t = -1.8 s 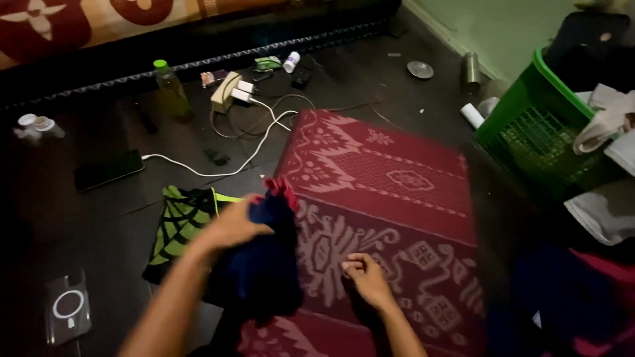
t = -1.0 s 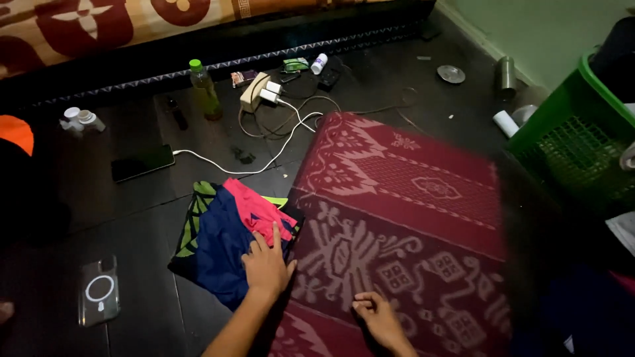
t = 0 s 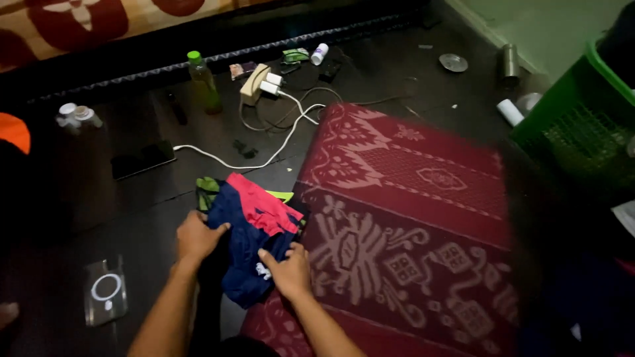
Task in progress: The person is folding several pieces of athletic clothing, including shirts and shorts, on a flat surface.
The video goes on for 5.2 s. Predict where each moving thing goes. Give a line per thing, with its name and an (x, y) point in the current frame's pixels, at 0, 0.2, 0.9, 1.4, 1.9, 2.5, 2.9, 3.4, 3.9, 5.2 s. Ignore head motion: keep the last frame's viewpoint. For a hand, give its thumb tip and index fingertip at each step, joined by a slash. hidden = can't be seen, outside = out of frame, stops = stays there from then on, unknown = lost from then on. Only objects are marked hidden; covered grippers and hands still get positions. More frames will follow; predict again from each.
navy shorts with pink trim: (248, 236) (250, 236) (246, 231) (281, 210) (308, 117) (294, 117) (337, 132) (373, 172) stops
navy and pink number 7 jersey: (610, 312) (610, 312) (610, 312) (610, 312) (610, 312) (610, 312) (610, 312) (547, 278) (515, 282) (471, 180)
left hand: (229, 225)/(205, 218) (230, 228)/(209, 224) (231, 234)/(221, 218) (279, 236)/(259, 210) (321, 168)/(294, 152) (311, 185)/(298, 162) (300, 189)/(286, 167) (351, 254)/(343, 228) (360, 265)/(354, 237) (286, 85)/(281, 74)
right hand: (266, 256)/(292, 246) (267, 250)/(303, 243) (261, 249)/(293, 242) (338, 207)/(344, 199) (355, 114)/(364, 97) (303, 155)/(321, 132) (377, 211)/(394, 191) (535, 290)/(572, 286) (480, 297)/(468, 269) outside

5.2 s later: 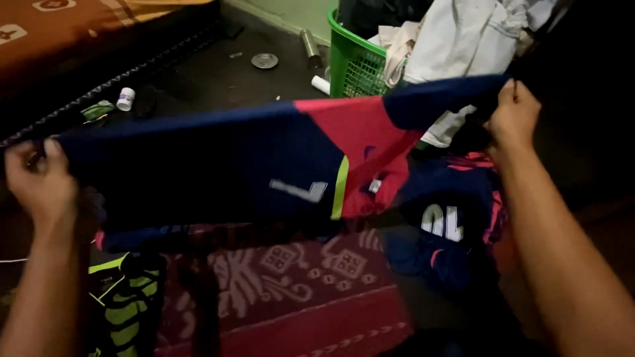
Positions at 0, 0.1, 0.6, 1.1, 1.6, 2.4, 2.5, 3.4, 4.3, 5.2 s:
navy and pink number 7 jersey: (278, 164) (280, 152) (299, 153) (299, 131) (288, 261) (275, 261) (275, 261) (273, 255) (268, 257) (260, 251)
left hand: (59, 154)/(47, 146) (47, 136)/(31, 127) (135, 131)/(117, 123) unknown
right hand: (507, 79)/(491, 88) (521, 63)/(507, 69) (511, 44)/(496, 49) (558, 72)/(550, 62) (407, 285)/(410, 283) (411, 242)/(410, 242) (400, 221)/(398, 221) (402, 258)/(409, 260) (365, 241)/(359, 220) (361, 272)/(360, 263)

